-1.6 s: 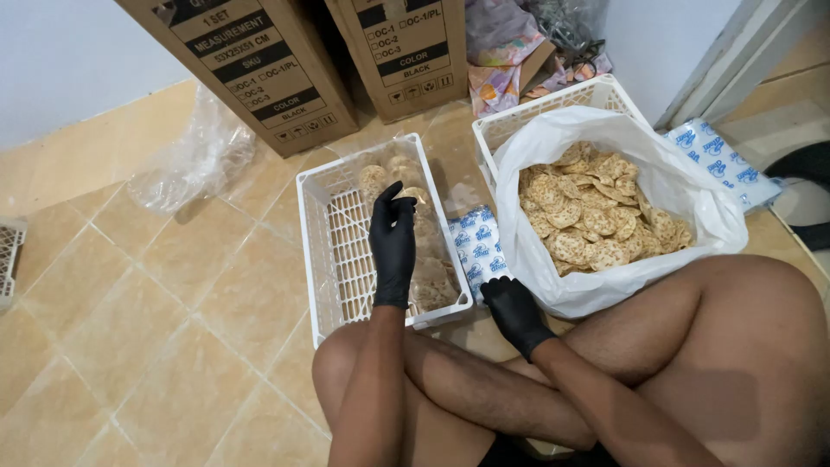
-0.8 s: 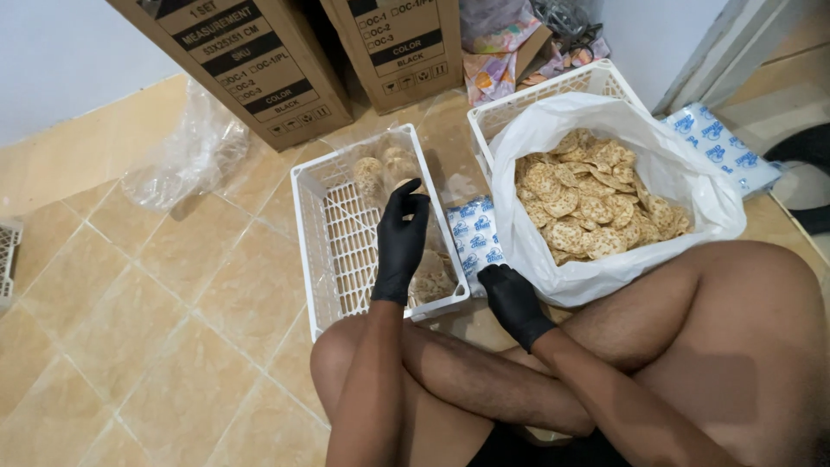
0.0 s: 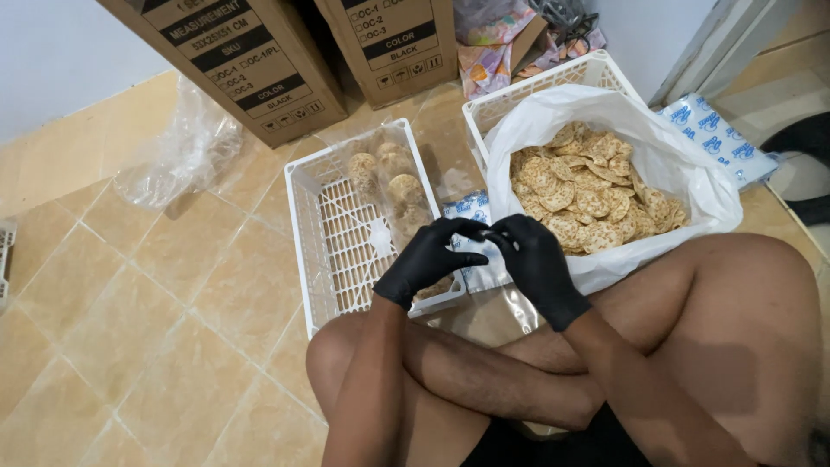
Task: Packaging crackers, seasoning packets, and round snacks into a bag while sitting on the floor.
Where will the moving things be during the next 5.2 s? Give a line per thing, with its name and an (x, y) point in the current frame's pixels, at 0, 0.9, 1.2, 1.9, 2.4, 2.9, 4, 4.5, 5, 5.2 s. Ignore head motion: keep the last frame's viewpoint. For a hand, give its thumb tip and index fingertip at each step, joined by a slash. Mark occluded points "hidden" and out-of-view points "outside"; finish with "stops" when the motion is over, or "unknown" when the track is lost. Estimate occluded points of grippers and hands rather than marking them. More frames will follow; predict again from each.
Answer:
small clear plastic bag: (506, 283) (459, 232) (451, 243) (427, 241) (444, 236) (435, 222) (514, 193) (506, 187) (502, 198) (505, 201)
left hand: (491, 261)/(488, 231) (437, 196)/(438, 190) (414, 191)/(421, 186) (414, 191)/(422, 184) (450, 207)/(452, 198) (440, 195)/(439, 188) (469, 218)/(462, 202) (451, 198)/(450, 196) stops
right hand: (488, 238)/(490, 231) (506, 279)/(504, 232) (486, 279)/(478, 252) (475, 267)/(484, 234) (484, 238)/(463, 221) (470, 262)/(467, 236) (557, 201)/(557, 199) (553, 203)/(553, 202) (552, 203)/(548, 199) (552, 197)/(550, 215)

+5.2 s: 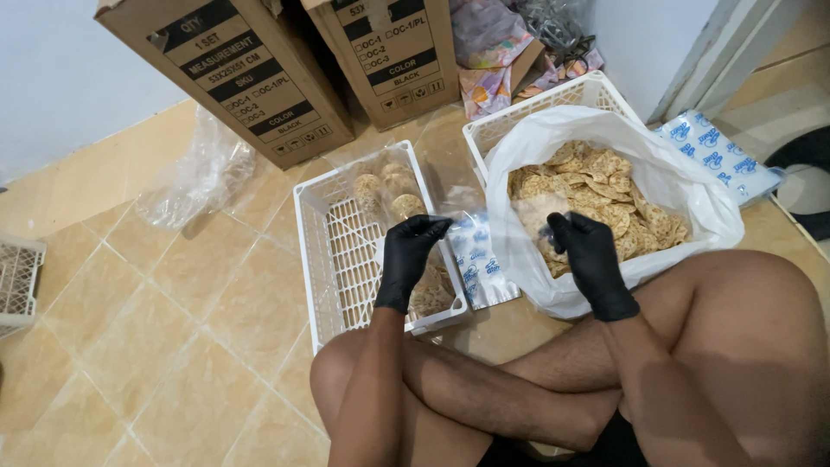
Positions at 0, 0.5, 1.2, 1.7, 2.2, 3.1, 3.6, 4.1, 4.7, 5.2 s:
small clear plastic bag: (503, 221) (499, 227) (475, 231) (497, 261) (482, 270) (485, 271) (481, 261) (473, 222) stops
left hand: (454, 223)/(449, 222) (461, 223)/(452, 220) (416, 206)/(424, 201) (520, 256)/(491, 213) (489, 242)/(491, 224) (476, 244)/(484, 223) (488, 243)/(484, 212) (508, 255)/(503, 249) (529, 268)/(521, 263) (532, 273)/(525, 267)
right hand: (548, 216)/(548, 234) (553, 215)/(546, 227) (526, 233)/(521, 233) (504, 237)/(500, 233) (500, 251)/(505, 243) (502, 245)/(515, 244) (482, 281)/(485, 233) (514, 265)/(504, 250) (534, 249)/(516, 234) (533, 247)/(527, 216)

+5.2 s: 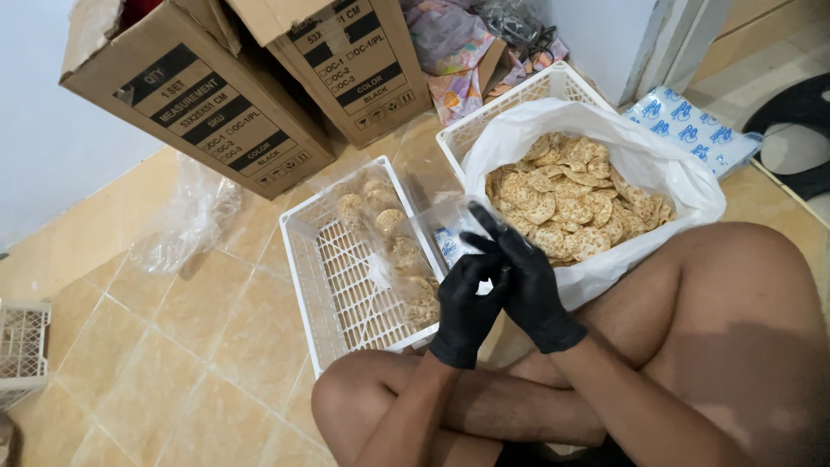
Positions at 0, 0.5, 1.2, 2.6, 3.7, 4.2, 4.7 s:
small clear plastic bag: (447, 223) (459, 224) (441, 244) (429, 265) (448, 264) (430, 263) (401, 254)
left hand: (507, 271)/(499, 266) (514, 275)/(504, 269) (453, 241)/(426, 217) (394, 236)/(420, 220) (421, 231)/(446, 219) (397, 232)/(412, 228) (370, 235)/(384, 237)
right hand: (507, 243)/(498, 213) (517, 260)/(493, 258) (470, 279)/(454, 264) (427, 304)/(421, 287) (432, 307)/(425, 279) (434, 290)/(428, 270) (514, 206)/(493, 175)

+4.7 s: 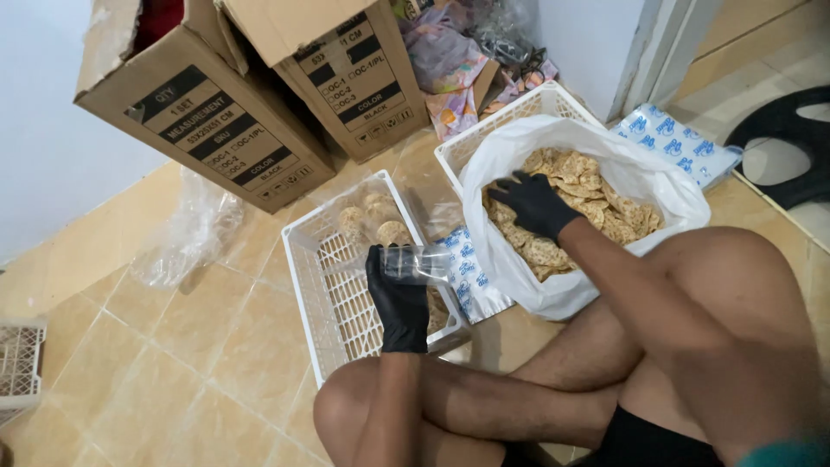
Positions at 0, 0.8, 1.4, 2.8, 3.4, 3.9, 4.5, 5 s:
small clear plastic bag: (405, 263) (410, 257) (401, 267) (412, 274) (423, 272) (425, 264) stops
round speckled cracker: hidden (529, 228) (475, 268) (411, 273) (421, 276) (418, 271) (405, 269) (410, 268)
left hand: (375, 245)/(388, 247) (375, 238)/(387, 230) (367, 255)/(385, 243) (369, 255)/(391, 234) (371, 249)/(402, 235) (368, 252)/(395, 242) stops
right hand: (511, 217)/(490, 188) (518, 240)/(523, 227) (489, 255)/(477, 246) (474, 289)/(447, 270) (463, 257)/(469, 253) (472, 245)/(473, 235) (466, 258)/(472, 244) (474, 246)/(474, 241)

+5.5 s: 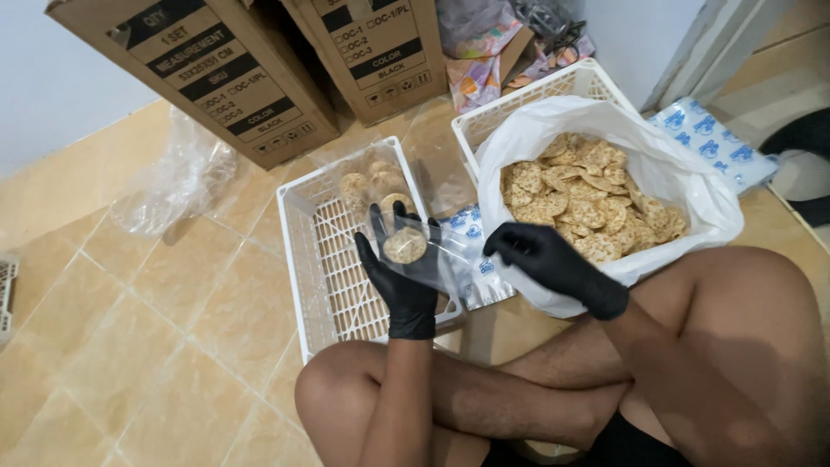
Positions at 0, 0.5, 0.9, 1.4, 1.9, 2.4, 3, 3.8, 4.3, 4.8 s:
small clear plastic bag: (421, 250) (415, 247) (414, 244) (445, 251) (463, 251) (461, 247) (465, 253) (435, 251) (432, 250) (428, 251)
round speckled cracker: (405, 245) (408, 245) (407, 244) (435, 249) (454, 256) hidden hidden hidden hidden hidden
round speckled cracker: hidden (534, 226) (504, 253) (466, 257) (462, 256) (464, 262) (463, 256) (433, 255) stops
left hand: (356, 227)/(378, 205) (365, 231)/(390, 210) (365, 234)/(386, 213) (398, 223)/(427, 212) (422, 225)/(455, 216) (412, 229)/(442, 215) (417, 234)/(444, 218) (384, 236)/(407, 217) (392, 231)/(411, 219) (387, 230)/(412, 219)
right hand: (492, 242)/(488, 240) (533, 245)/(526, 218) (512, 254)/(513, 243) (490, 263)/(480, 258) (477, 262)/(467, 225) (482, 270)/(497, 269) (505, 244)/(498, 244) (563, 230)/(566, 214) (553, 243)/(552, 216) (546, 229)/(541, 212)

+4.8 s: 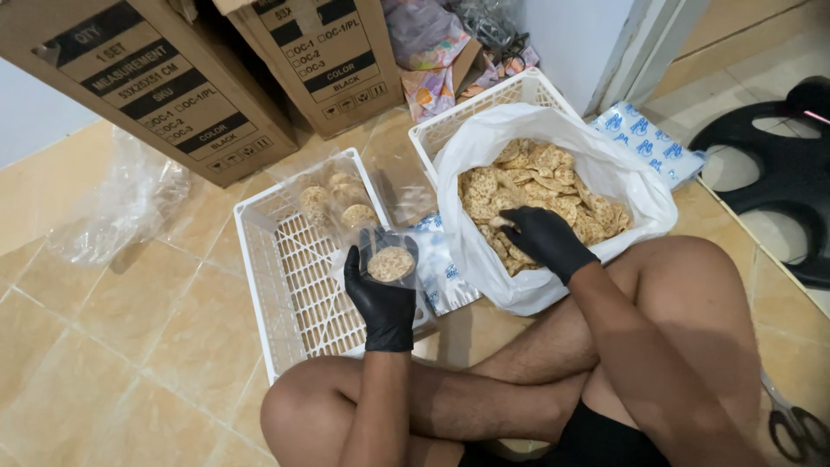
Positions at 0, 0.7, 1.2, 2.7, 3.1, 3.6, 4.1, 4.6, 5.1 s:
small clear plastic bag: (392, 259) (391, 258) (393, 259) (423, 256) (425, 254) (410, 272) (397, 265) (382, 258) (385, 262)
round speckled cracker: (503, 221) (496, 230) (455, 259) (417, 249) (424, 240) (399, 253) (377, 262) stops
left hand: (348, 241)/(373, 228) (342, 250)/(366, 231) (349, 251)/(370, 235) (392, 236)/(415, 224) (400, 228)/(428, 218) (372, 249)/(386, 220) (356, 250)/(361, 235) (345, 249)/(357, 240) (334, 257)/(358, 244)
right hand: (505, 230)/(500, 214) (496, 225)/(500, 208) (470, 265)/(476, 266) (470, 251)/(463, 244) (469, 262)/(462, 258) (460, 275)/(450, 271) (457, 294)/(443, 278) (522, 211)/(517, 196) (532, 202)/(532, 194)

